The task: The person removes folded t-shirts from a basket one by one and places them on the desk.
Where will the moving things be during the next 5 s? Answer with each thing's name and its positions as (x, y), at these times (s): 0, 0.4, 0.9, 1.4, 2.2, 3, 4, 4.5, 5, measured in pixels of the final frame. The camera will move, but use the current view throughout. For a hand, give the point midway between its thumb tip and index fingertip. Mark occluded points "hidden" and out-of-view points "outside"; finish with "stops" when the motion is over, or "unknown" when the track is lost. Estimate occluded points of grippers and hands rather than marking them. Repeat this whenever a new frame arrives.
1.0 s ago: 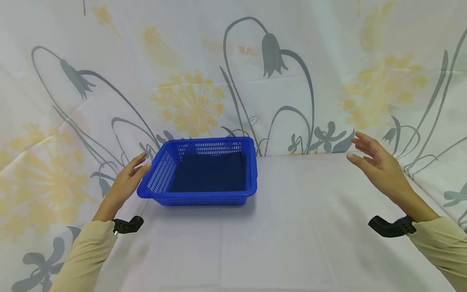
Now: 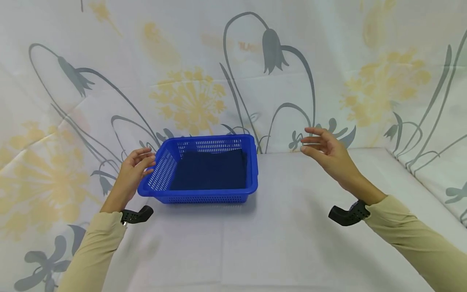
left hand: (157, 153) (163, 152) (171, 153) (177, 156) (179, 159) (180, 165) (180, 172) (182, 171) (184, 168)
right hand: (304, 139) (287, 140) (269, 140) (253, 144) (239, 152) (231, 159) stops

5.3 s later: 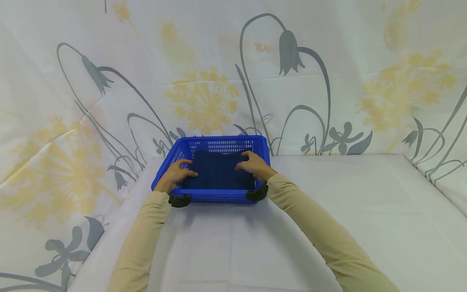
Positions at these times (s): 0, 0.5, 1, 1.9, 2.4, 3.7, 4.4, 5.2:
folded navy blue t-shirt: (218, 171) (218, 171) (218, 169) (218, 164) (221, 160) (241, 151) (259, 148) (285, 149)
left hand: (197, 168) (200, 169) (198, 165) (195, 159) (196, 156) (210, 147) (224, 142) (247, 141)
right hand: (241, 161) (240, 167) (239, 159) (242, 151) (247, 147) (270, 139) (290, 137) (318, 137)

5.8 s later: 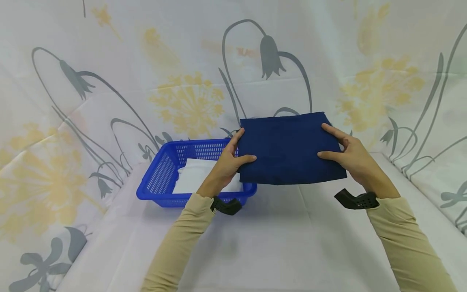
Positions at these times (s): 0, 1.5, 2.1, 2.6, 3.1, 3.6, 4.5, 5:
folded navy blue t-shirt: (288, 150) (325, 158) (327, 165) (327, 173) (326, 178) (326, 181) stops
left hand: (251, 143) (290, 152) (296, 159) (298, 167) (297, 172) (295, 176) stops
right hand: (321, 138) (351, 145) (353, 152) (352, 161) (350, 166) (350, 174) (357, 177) (351, 175)

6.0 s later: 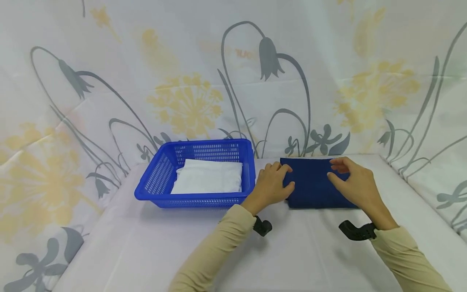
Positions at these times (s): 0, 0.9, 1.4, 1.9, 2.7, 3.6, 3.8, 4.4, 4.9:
left hand: (294, 177) (260, 165) (237, 161) (213, 157) (188, 155) (188, 161) (190, 164) (190, 169) (191, 170)
right hand: (330, 167) (289, 160) (263, 156) (245, 155) (230, 158) (226, 164) (225, 167) (225, 170) (224, 171)

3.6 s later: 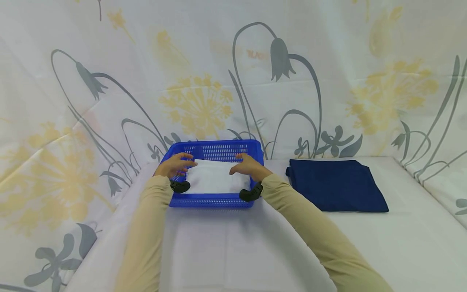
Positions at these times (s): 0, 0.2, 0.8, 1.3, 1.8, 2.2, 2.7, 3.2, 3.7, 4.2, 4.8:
folded white t-shirt: (216, 178) (216, 178) (216, 178) (215, 178) (215, 178) (215, 179) (217, 178) (217, 171) (220, 165) (227, 162) (243, 161)
left hand: (198, 161) (199, 164) (199, 169) (200, 171) (201, 170) (200, 169) (202, 166) (199, 159) (198, 152) (201, 151) (213, 154)
right hand: (235, 164) (234, 167) (234, 171) (234, 171) (234, 173) (235, 175) (235, 171) (236, 161) (242, 151) (254, 143) (273, 143)

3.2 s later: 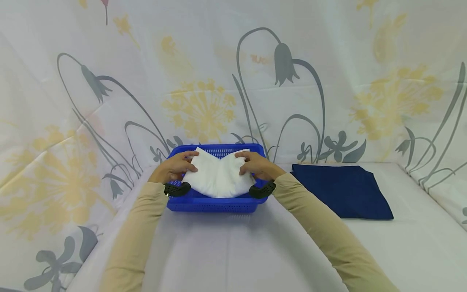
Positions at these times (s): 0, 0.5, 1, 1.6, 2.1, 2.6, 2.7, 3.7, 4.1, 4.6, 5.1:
folded white t-shirt: (220, 174) (223, 169) (230, 166) (247, 166) (269, 169) (293, 180) (299, 185) (340, 217) (350, 227) (358, 235) (359, 236)
left hand: (201, 162) (201, 156) (204, 155) (215, 157) (232, 162) (253, 172) (258, 175) (295, 205) (307, 214) (317, 219) (320, 222)
right hand: (239, 165) (244, 155) (257, 147) (277, 147) (299, 151) (326, 161) (333, 167) (377, 201) (386, 211) (390, 217) (389, 221)

